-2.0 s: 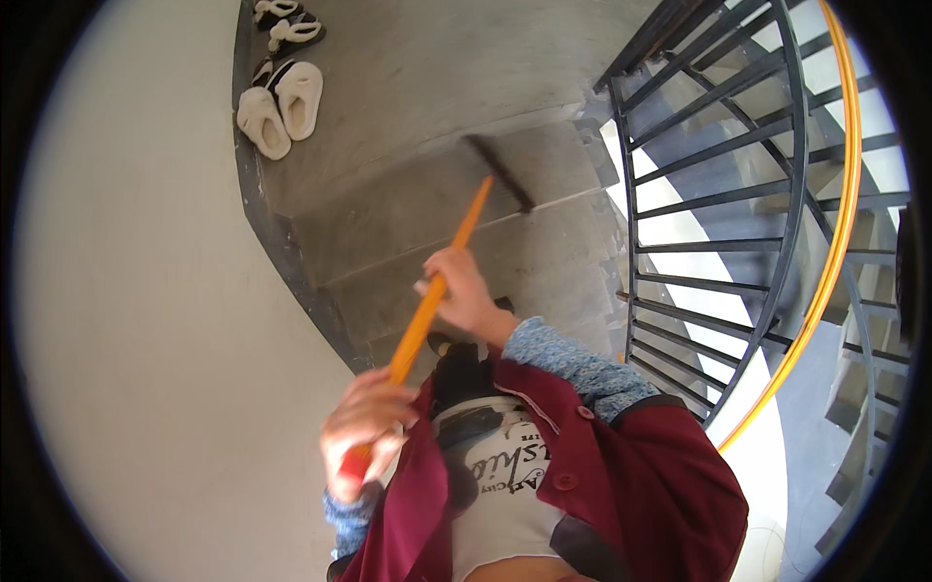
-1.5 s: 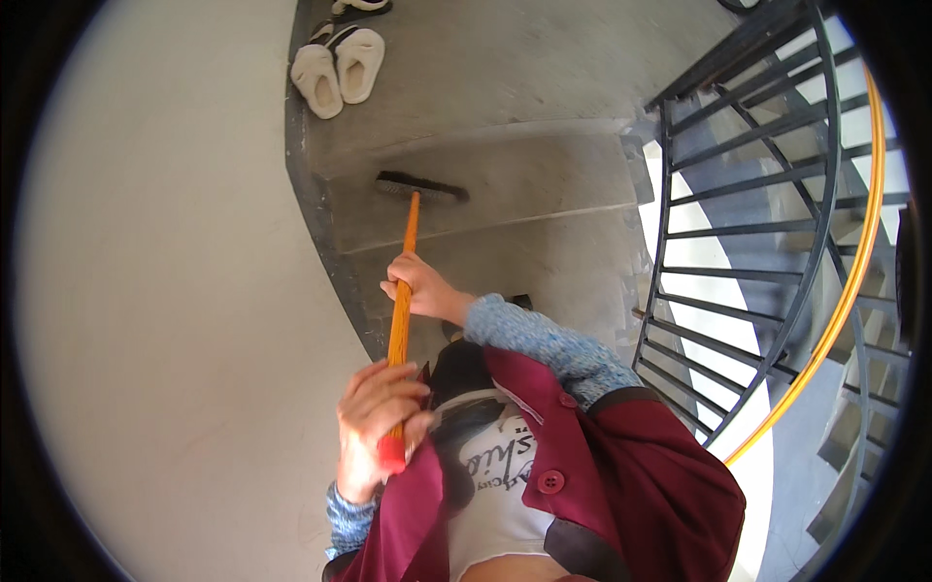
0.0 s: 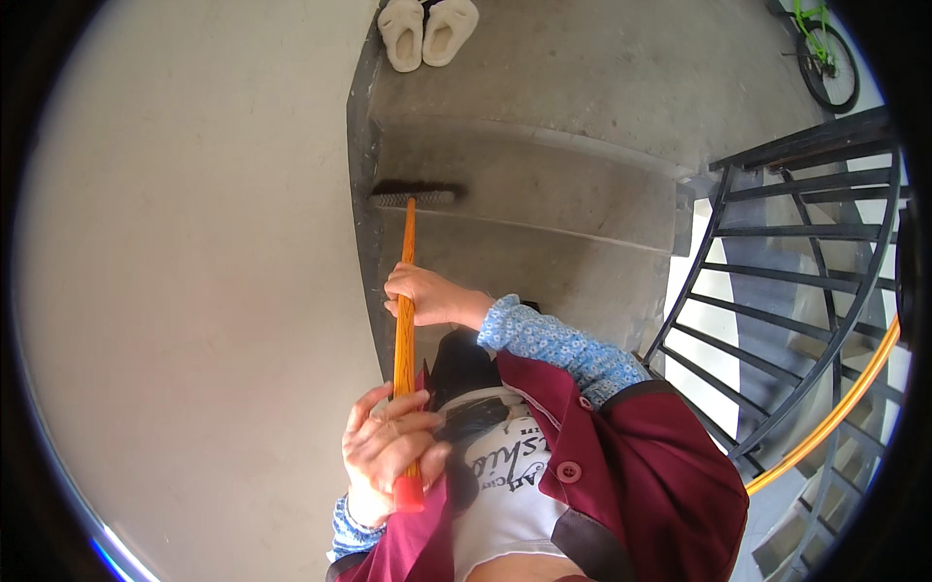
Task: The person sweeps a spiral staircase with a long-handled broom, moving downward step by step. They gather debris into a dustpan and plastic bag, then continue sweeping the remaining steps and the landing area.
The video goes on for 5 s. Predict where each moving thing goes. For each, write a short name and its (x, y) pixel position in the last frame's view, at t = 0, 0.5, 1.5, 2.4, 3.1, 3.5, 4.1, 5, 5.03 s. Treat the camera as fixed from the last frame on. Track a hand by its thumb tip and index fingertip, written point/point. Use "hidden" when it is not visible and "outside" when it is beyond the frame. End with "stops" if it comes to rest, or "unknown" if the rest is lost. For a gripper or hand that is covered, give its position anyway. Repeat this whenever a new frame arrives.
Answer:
orange-handled broom with black bristles: (406, 291) (450, 343) (457, 300) (377, 334) (639, 368) (604, 349) (637, 348) (487, 350) (471, 351)
left hand: (430, 435)/(427, 442) (511, 462)/(502, 470) (450, 429)/(441, 423) (378, 482)/(371, 486) (614, 430)/(614, 422) (587, 455)/(592, 450) (626, 397)/(626, 392) (484, 452)/(479, 447) (475, 456)/(470, 452)
right hand: (392, 310)/(408, 306) (422, 351)/(436, 345) (440, 281)/(456, 284) (371, 357)/(377, 348) (608, 348)/(615, 355) (541, 354)/(551, 355) (616, 332)/(624, 336) (456, 361)/(469, 361) (445, 364)/(457, 363)

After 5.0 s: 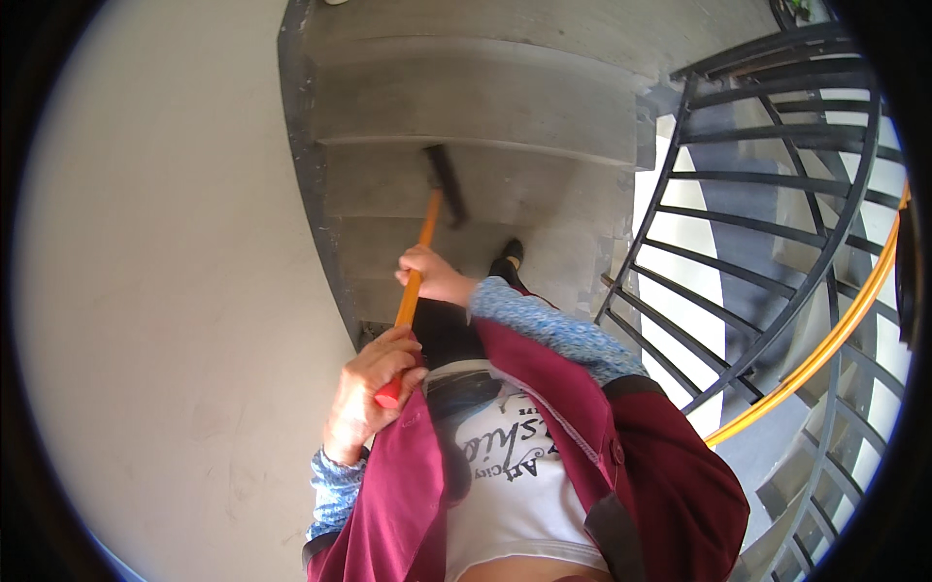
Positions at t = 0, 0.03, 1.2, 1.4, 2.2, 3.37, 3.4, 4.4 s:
orange-handled broom with black bristles: (421, 255) (403, 257) (322, 240) (318, 253) (343, 322) (423, 357) (430, 359) (563, 356)
left hand: (419, 370)/(411, 363) (410, 375)/(401, 369) (334, 334)/(328, 332) (336, 370)/(329, 372) (383, 417)/(372, 416) (432, 468)/(424, 472) (441, 467)/(431, 470) (559, 429)/(556, 424)
right hand: (397, 278)/(411, 277) (384, 282)/(398, 280) (331, 256)/(337, 246) (338, 289)/(343, 279) (350, 323)/(356, 316) (404, 367)/(415, 359) (411, 371)/(421, 362) (527, 347)/(536, 347)

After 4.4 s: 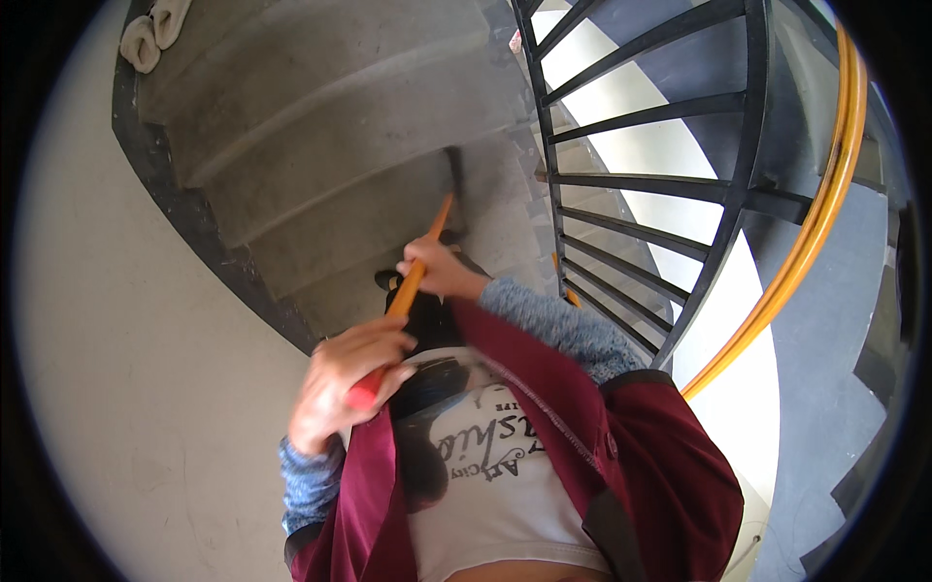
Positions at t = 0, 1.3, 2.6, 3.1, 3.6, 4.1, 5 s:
orange-handled broom with black bristles: (422, 258) (280, 321) (244, 354) (236, 366) (237, 357) (257, 347) (292, 387)
left hand: (409, 370)/(396, 362) (275, 433)/(263, 432) (254, 440)/(263, 440) (248, 458)/(251, 457) (255, 435)/(258, 433) (274, 419)/(278, 416) (337, 460)/(335, 460)
right hand: (400, 271)/(416, 268) (296, 339)/(303, 331) (271, 358)/(271, 350) (266, 369)/(264, 360) (259, 356)/(259, 346) (284, 354)/(279, 342) (312, 379)/(311, 373)

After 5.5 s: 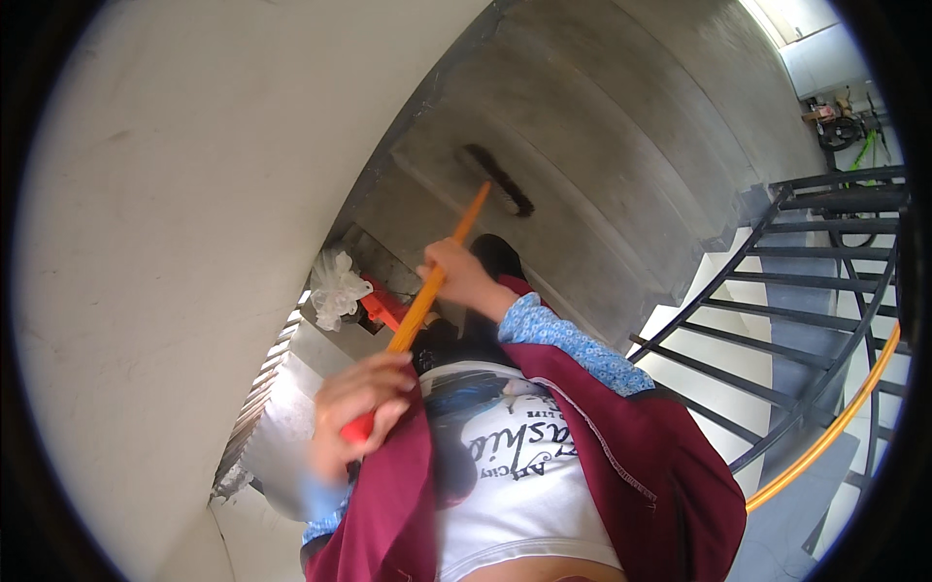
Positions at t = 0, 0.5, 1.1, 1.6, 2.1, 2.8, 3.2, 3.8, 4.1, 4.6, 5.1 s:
orange-handled broom with black bristles: (446, 259) (469, 303) (599, 396) (589, 384) (529, 348) (435, 306) (460, 314) (390, 261) (373, 253) (370, 261) (368, 273)
left hand: (407, 399)/(399, 402) (440, 498)/(389, 481) (589, 446)/(594, 436) (575, 465)/(573, 458) (503, 429)/(508, 420) (388, 398)/(387, 392) (398, 399)/(387, 393) (348, 358)/(345, 363) (345, 338)/(342, 343) (339, 355)/(339, 363) (343, 378)/(345, 386)
right hand: (420, 274)/(435, 268) (402, 346)/(412, 333) (565, 379)/(566, 387) (533, 370)/(538, 376) (472, 334)/(482, 339) (390, 310)/(403, 311) (431, 318)/(443, 318) (371, 275)/(384, 274) (358, 273)/(368, 267) (355, 281)/(366, 277) (357, 295)/(367, 289)

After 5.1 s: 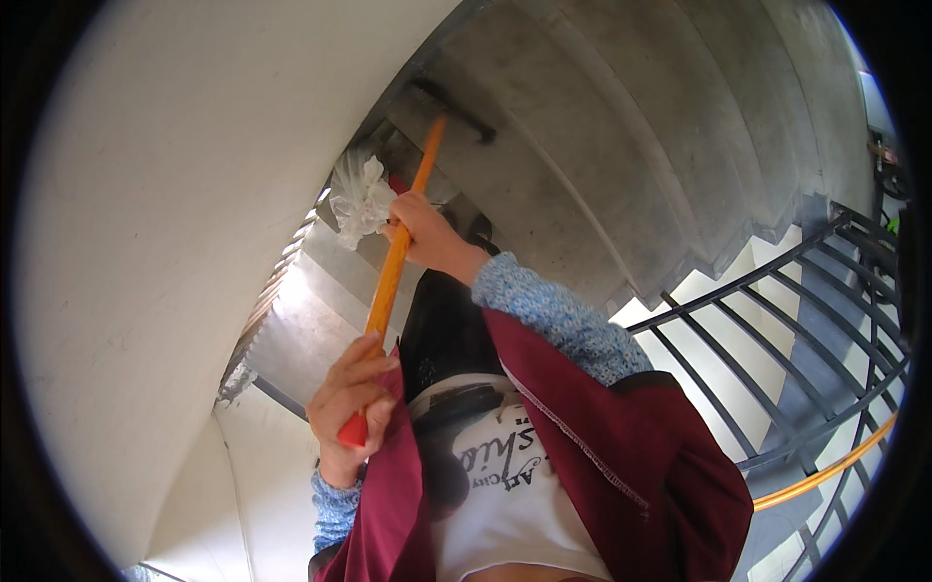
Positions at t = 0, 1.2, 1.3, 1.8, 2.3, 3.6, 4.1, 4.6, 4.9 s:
orange-handled broom with black bristles: (408, 218) (438, 260) (472, 247) (477, 269) (442, 212) (359, 239) (374, 316) (458, 358) (510, 410)
left hand: (377, 386)/(379, 393) (441, 447)/(420, 449) (458, 419)/(440, 420) (489, 463)/(464, 460) (435, 347)/(431, 346) (311, 335)/(314, 333) (311, 433)/(311, 423) (394, 473)/(375, 454) (466, 483)/(459, 470)
right hand: (387, 231)/(400, 225) (411, 265)/(426, 264) (445, 243)/(459, 244) (439, 279)/(453, 277) (417, 201)/(429, 202) (356, 217)/(360, 211) (347, 283)/(359, 279) (408, 317)/(420, 314) (471, 370)/(478, 373)

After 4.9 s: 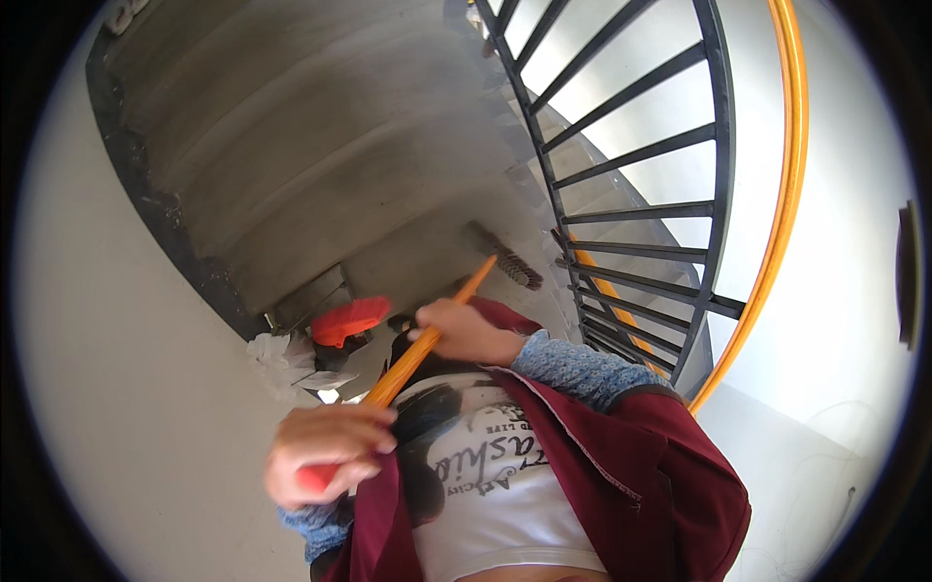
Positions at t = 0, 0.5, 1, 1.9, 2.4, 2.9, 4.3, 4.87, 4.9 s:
orange-handled broom with black bristles: (444, 316) (456, 277) (430, 301) (463, 267) (453, 287) (465, 331) (423, 246) (418, 271) (417, 273)
metal dustpan with red brush and plastic bag: (316, 335) (316, 335) (316, 335) (308, 337) (306, 336) (324, 353) (352, 412) (386, 435) (389, 437)
left hand: (387, 472)/(362, 464) (480, 377)/(472, 365) (432, 412)/(418, 406) (272, 365)/(256, 366) (270, 356)/(268, 364) (297, 402)/(302, 404) (334, 465)/(341, 469) (380, 485)/(383, 487) (385, 486)/(388, 488)
right hand: (416, 337)/(428, 329) (423, 306)/(437, 298) (414, 308)/(426, 306) (475, 283)/(467, 269) (471, 282)/(468, 286) (473, 334)/(473, 336) (432, 247)/(437, 254) (428, 275)/(433, 279) (428, 280)/(432, 283)

